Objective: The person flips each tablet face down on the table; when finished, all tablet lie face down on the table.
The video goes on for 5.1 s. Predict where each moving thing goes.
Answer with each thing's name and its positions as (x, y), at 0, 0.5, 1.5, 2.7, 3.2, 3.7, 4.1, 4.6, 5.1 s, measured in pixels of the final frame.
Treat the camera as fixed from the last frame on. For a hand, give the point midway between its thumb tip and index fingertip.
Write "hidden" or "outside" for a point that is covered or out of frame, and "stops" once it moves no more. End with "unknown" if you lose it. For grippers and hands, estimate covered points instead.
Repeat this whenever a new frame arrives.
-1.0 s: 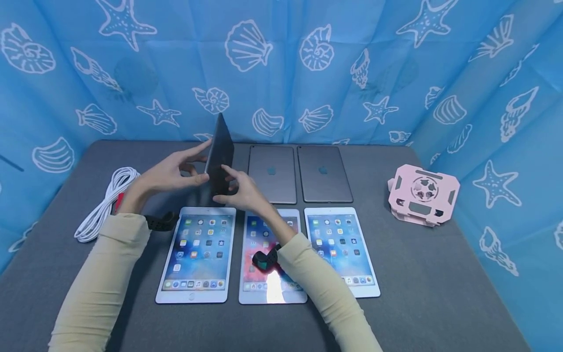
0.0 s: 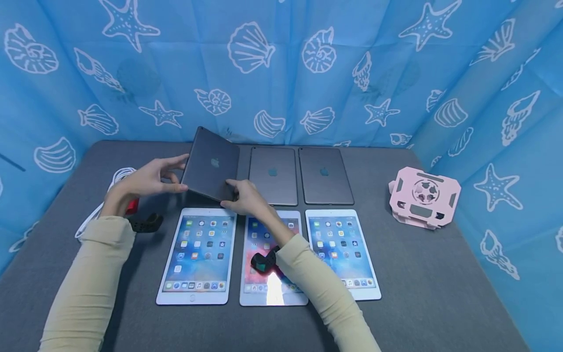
left hand: (194, 171) (195, 177) (201, 184) (242, 189) (292, 213) (316, 221) (320, 223) stops
right hand: (228, 191) (232, 193) (238, 193) (261, 203) (313, 215) (355, 227) (358, 228) (357, 225) (358, 222)

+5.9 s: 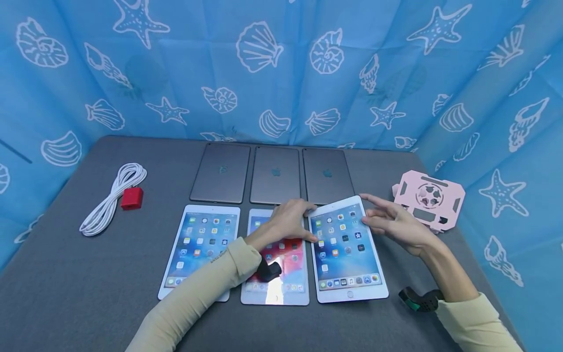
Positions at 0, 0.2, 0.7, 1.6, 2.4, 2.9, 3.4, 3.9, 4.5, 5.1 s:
white and gold tablet with blue wallpaper: (347, 248) (346, 248) (349, 247) (350, 245) (337, 244) (326, 244) (321, 249) (323, 255) (338, 258) (345, 253)
left hand: (324, 223) (324, 223) (329, 224) (340, 214) (335, 199) (325, 200) (315, 207) (307, 215) (314, 224) (325, 219)
right hand: (368, 206) (367, 204) (364, 201) (356, 197) (339, 206) (329, 214) (329, 221) (333, 224) (345, 225) (354, 222)

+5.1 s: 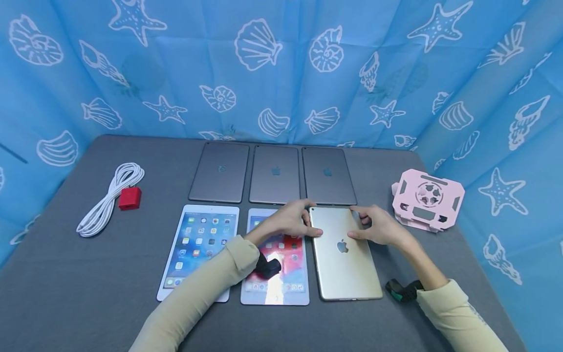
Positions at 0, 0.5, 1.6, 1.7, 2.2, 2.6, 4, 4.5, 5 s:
left hand: (325, 219) (326, 219) (326, 215) (325, 214) (314, 210) (284, 205) (262, 222) stops
right hand: (354, 222) (355, 221) (355, 221) (354, 221) (336, 218) (318, 212) (302, 216) (299, 222) (301, 215)

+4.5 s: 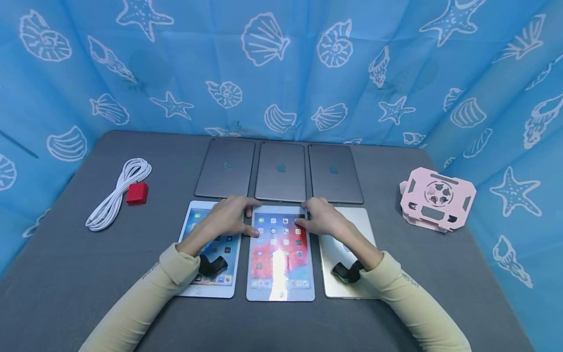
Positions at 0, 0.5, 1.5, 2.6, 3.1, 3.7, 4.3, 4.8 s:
white and gold tablet with red wallpaper: (280, 252) (280, 253) (274, 248) (295, 244) (299, 244) (297, 245) (286, 244) (274, 248)
left hand: (267, 219) (267, 219) (266, 217) (293, 220) (302, 222) (304, 194) (292, 194) (274, 198)
right hand: (304, 220) (307, 213) (302, 197) (309, 191) (308, 191) (305, 192) (297, 215) (295, 220)

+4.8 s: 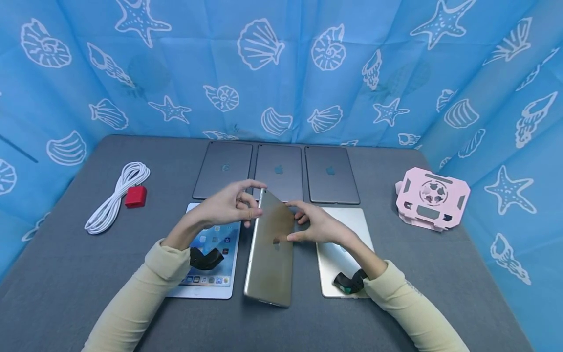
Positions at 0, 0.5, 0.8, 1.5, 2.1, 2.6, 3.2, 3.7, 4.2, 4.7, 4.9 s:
left hand: (270, 199) (261, 207) (258, 211) (263, 218) (265, 215) (264, 215) (226, 211) (205, 213) stops
right hand: (291, 220) (292, 223) (293, 224) (296, 223) (297, 222) (285, 220) (258, 211) (252, 215) (244, 217) stops

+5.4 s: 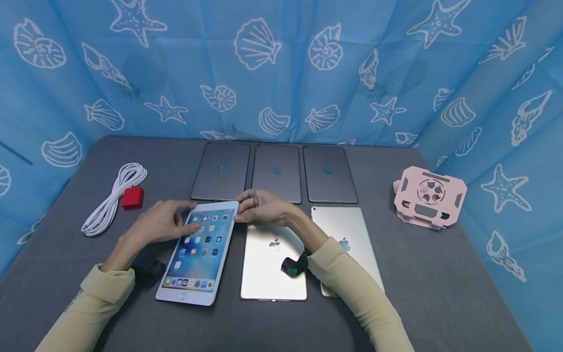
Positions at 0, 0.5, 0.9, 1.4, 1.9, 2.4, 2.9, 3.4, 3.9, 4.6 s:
white and gold tablet with blue wallpaper: (201, 252) (201, 251) (207, 250) (218, 248) (225, 246) (220, 245) (210, 246) (197, 249) (194, 251) (203, 252)
left hand: (202, 217) (205, 218) (211, 219) (224, 219) (233, 219) (229, 198) (216, 198) (193, 203) (184, 211) (196, 218)
right hand: (242, 209) (241, 206) (242, 204) (245, 200) (244, 196) (237, 196) (229, 209) (225, 219) (228, 222) (236, 221)

